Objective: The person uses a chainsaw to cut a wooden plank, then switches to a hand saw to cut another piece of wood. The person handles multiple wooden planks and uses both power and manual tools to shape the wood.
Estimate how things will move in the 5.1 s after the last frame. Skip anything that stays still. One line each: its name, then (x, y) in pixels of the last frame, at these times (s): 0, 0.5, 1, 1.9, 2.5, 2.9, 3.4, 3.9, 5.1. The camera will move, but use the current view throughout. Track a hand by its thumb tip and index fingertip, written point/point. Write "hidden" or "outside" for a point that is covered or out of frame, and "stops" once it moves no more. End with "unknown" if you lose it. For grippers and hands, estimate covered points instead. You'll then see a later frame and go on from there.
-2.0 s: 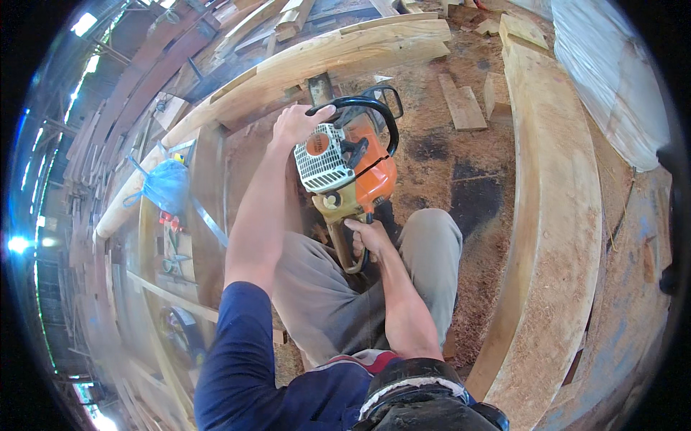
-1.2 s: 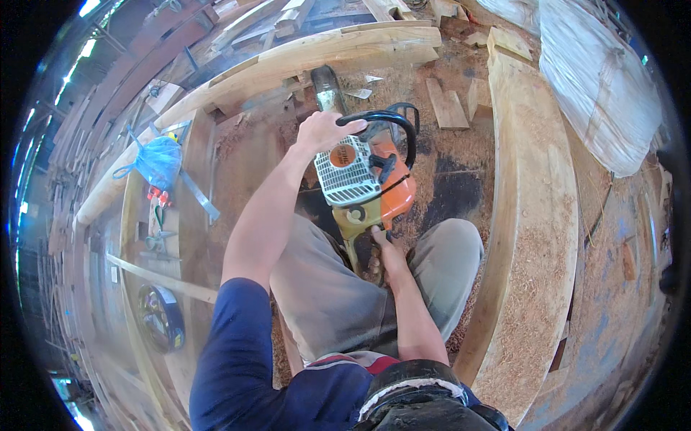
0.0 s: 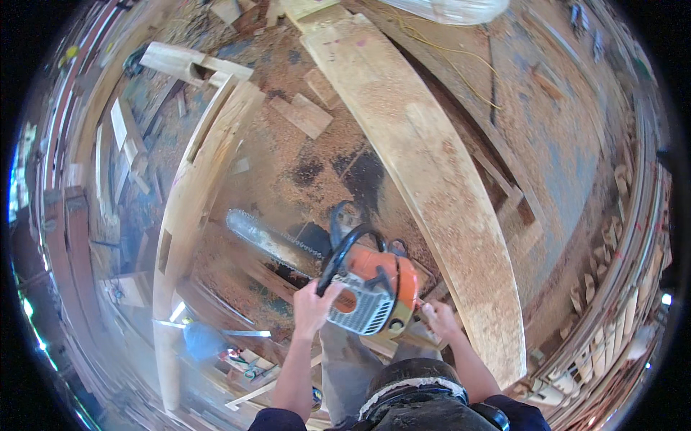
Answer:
orange and white chainsaw: (362, 289) (466, 286) (473, 277) (418, 188) (418, 188) (418, 188) hidden hidden hidden
wooden-handled chisel: hidden hidden hidden (262, 374) (262, 374) (262, 374) (267, 375) (249, 389) (190, 243)
left hand: (339, 284)/(331, 286) (494, 290)/(483, 284) (394, 312)/(384, 308) (321, 348)/(325, 345) (252, 362)/(261, 358) (257, 363)/(265, 363) (272, 368)/(274, 372) (241, 380)/(248, 378) (201, 228)/(206, 238)
right hand: (422, 308)/(423, 316) (501, 268)/(487, 269) (519, 247)/(504, 258) (444, 243)/(445, 253) (238, 222)/(259, 215) (188, 213)/(197, 207) (222, 200)/(231, 189) (256, 248)/(274, 236) (209, 47)/(220, 52)

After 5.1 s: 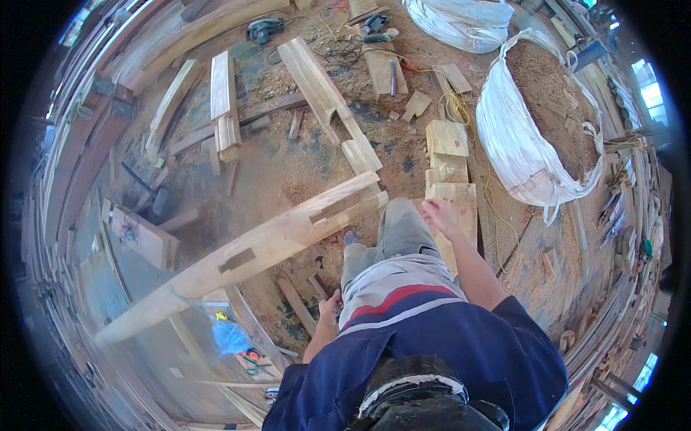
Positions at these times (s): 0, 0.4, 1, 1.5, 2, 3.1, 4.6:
wooden-handled chisel: (322, 291) (319, 227) (371, 137) (354, 140) (312, 50) (345, 35) (376, 187)
reddish wooden stick mallet: (365, 16) (365, 16) (365, 16) (365, 16) (365, 16) hidden (243, 136)
left hand: (338, 289)/(336, 296) (333, 231)/(330, 240) (382, 139)/(378, 147) (359, 135)/(356, 146) (323, 47)/(324, 51) (354, 32)/(357, 40) (430, 199)/(407, 202)
right hand: (425, 205)/(424, 206) (461, 250)/(466, 251) (480, 117)/(480, 123) (424, 71)/(425, 77) (375, 22)/(377, 27) (373, 19)/(371, 24) (257, 119)/(251, 118)

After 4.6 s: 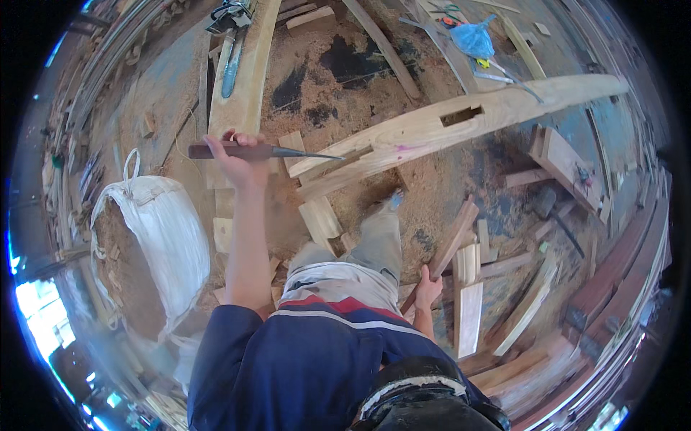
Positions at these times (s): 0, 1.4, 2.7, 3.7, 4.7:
wooden-handled chisel: (257, 152) (314, 13) (370, 88) (388, 83) (384, 89)
reddish wooden stick mallet: (445, 253) (434, 18) (400, 50) hidden hidden
left hand: (207, 142)/(232, 140) (321, 7)/(322, 10) (376, 83)/(375, 88) (392, 79)/(391, 84) (391, 84)/(389, 90)
right hand: (424, 269)/(432, 272) (428, 22)/(440, 24) (397, 51)/(402, 56) unknown

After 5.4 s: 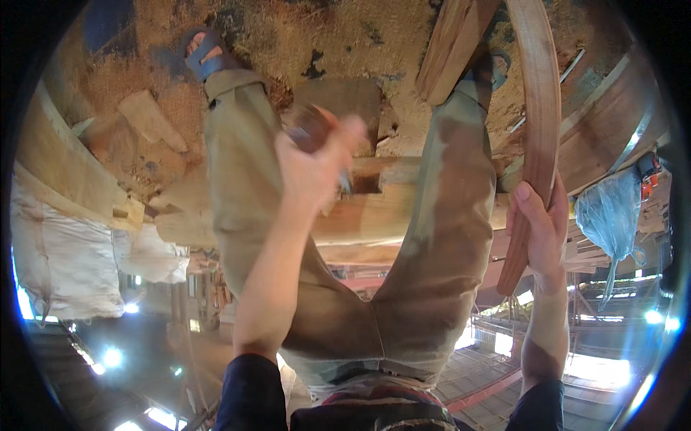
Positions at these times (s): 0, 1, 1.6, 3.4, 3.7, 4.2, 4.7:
wooden-handled chisel: (318, 137) (375, 134) (347, 105) (302, 137) (313, 135) (310, 111) (350, 100)
reddish wooden stick mallet: (540, 140) hidden (660, 173) (486, 99) (515, 101) (634, 166) (670, 198)
left hand: (363, 134)/(343, 136) (398, 134)/(382, 130) (375, 109)/(365, 112) (344, 123)/(331, 140) (352, 121)/(337, 138) (333, 79)/(321, 93) (378, 102)/(364, 113)
right hand: (521, 182)/(521, 170) (648, 136)/(617, 88) (500, 160)/(518, 105) (478, 157)/(480, 157) (503, 148)/(500, 142) (653, 142)/(613, 105) unknown

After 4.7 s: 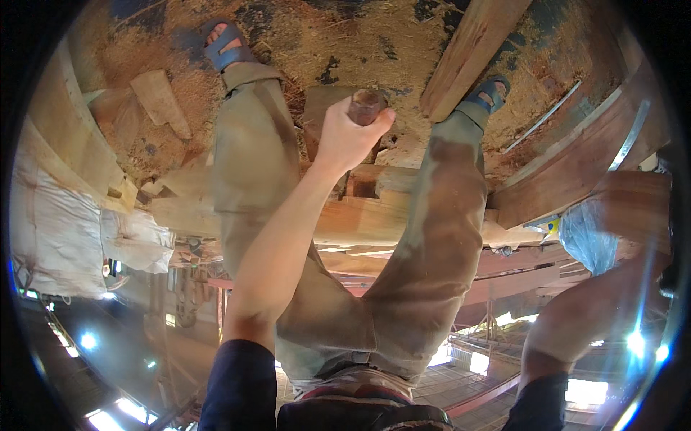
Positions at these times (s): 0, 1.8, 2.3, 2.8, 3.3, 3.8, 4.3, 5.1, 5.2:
wooden-handled chisel: (365, 110) (342, 117) (356, 132) (341, 128) (394, 167) (390, 176) (392, 184) (313, 164) (343, 174)
reddish wooden stick mallet: (637, 205) hidden (404, 76) (597, 116) (624, 354) hidden (666, 187) (514, 229) (492, 232)
left hand: (389, 115)/(376, 123) (370, 114)/(357, 127) (379, 129)/(367, 131) (378, 139)/(364, 132) (416, 185)/(405, 169) (409, 199)/(391, 191) (407, 207)/(404, 179) (369, 171)/(362, 176) (384, 183)/(377, 189)

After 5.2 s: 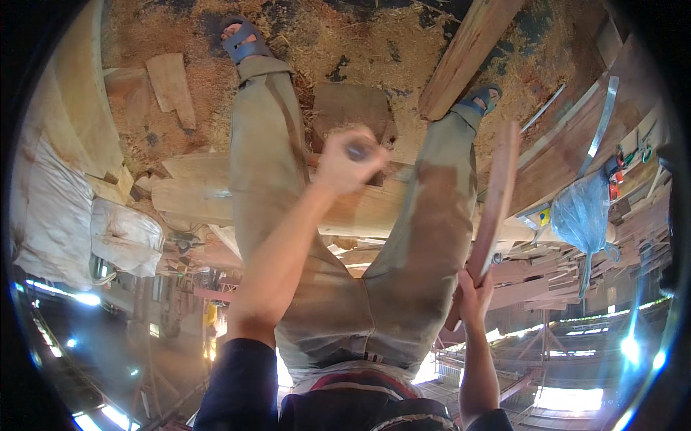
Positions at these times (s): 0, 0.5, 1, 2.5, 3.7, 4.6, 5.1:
wooden-handled chisel: (357, 151) (373, 131) (399, 117) (387, 112) (365, 96) (380, 99) (388, 103)
reddish wooden stick mallet: (491, 215) (470, 203) (474, 203) (417, 92) (502, 98) (556, 113) (564, 141)
left hand: (395, 161)/(388, 165) (405, 122)/(388, 128) (417, 124)/(399, 113) (407, 119)/(394, 121) (397, 104)/(379, 108) (409, 104)/(391, 105) (409, 112)/(395, 109)
right hand: (463, 269)/(470, 268) (451, 254)/(460, 258) (451, 253)/(462, 259) (458, 154)/(468, 129) (485, 162)/(485, 155) (536, 142)/(533, 133) (527, 130)/(531, 107)

